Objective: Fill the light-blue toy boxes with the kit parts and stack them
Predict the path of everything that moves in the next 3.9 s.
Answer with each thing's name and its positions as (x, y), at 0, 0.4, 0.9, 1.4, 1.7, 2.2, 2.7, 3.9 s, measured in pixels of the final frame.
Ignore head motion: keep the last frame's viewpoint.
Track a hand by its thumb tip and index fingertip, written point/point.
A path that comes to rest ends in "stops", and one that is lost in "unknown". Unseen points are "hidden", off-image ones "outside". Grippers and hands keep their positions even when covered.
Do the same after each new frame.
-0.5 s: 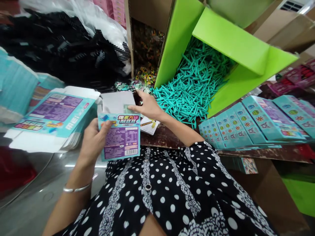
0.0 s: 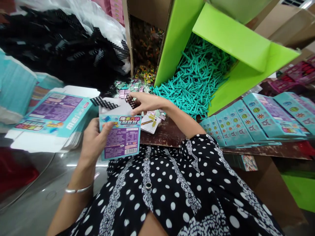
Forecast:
light-blue toy box: (120, 134) (119, 138) (117, 142) (119, 139) (118, 139) (113, 134) (124, 134) (134, 142)
teal plastic sticks: hidden hidden (160, 96) (129, 100) (108, 116) (97, 116) hidden hidden
clear bag of colourful blocks: hidden hidden hidden hidden hidden (142, 70) (129, 82) hidden
right hand: (130, 114)/(129, 104) (144, 96)/(141, 97) (160, 97)/(158, 95) (119, 99)/(121, 100) (123, 90)/(122, 93) (147, 73)/(146, 71) (128, 75)/(134, 64) (141, 120)/(146, 121)

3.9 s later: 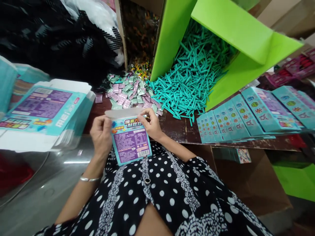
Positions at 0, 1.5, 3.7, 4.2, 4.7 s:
light-blue toy box: (131, 138) (131, 139) (280, 101) stops
light-blue toy box: (42, 110) (42, 110) hidden (108, 153) (108, 125)
left hand: (112, 118)/(108, 122) (151, 101)/(153, 87) unknown
right hand: (137, 116)/(142, 117) (164, 120)/(146, 118) unknown

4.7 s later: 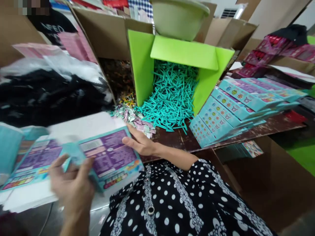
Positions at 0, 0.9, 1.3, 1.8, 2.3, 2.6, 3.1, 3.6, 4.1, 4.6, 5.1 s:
light-blue toy box: (106, 157) (125, 171) (122, 168) (123, 171) (106, 163) (108, 192) (101, 190) (103, 191) (103, 189) (105, 184) (105, 184)
white instruction card with small packets: hidden hidden hidden hidden hidden (139, 140) (139, 140) (139, 140) (139, 143) (150, 113) (149, 118)
right hand: (119, 137)/(115, 120) (116, 150)/(122, 143) (115, 146)/(117, 150) (120, 154)/(114, 153) (134, 148)/(133, 143) (131, 158)/(129, 158) unknown

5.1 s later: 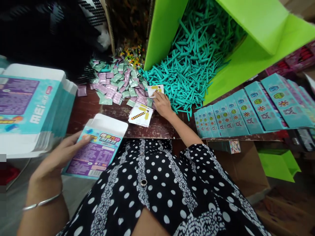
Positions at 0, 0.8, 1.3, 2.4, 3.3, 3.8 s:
light-blue toy box: (97, 149) (96, 151) (95, 151) hidden (110, 131) (111, 132)
white instruction card with small packets: (156, 91) (111, 65) (85, 74) (70, 67) (91, 98) hidden
right hand: (154, 102)/(152, 100) (109, 62)/(107, 51) (80, 70)/(81, 66) (48, 34)/(89, 56) (91, 91)/(105, 87) (104, 85)/(114, 91)

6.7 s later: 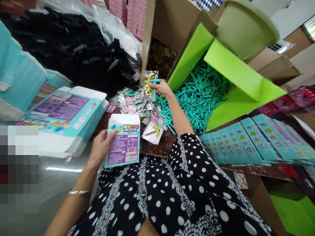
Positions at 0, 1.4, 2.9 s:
light-blue toy box: (123, 144) (142, 150) (141, 156)
left hand: (118, 130)/(115, 132) (137, 137)/(132, 131) (132, 131)/(124, 133)

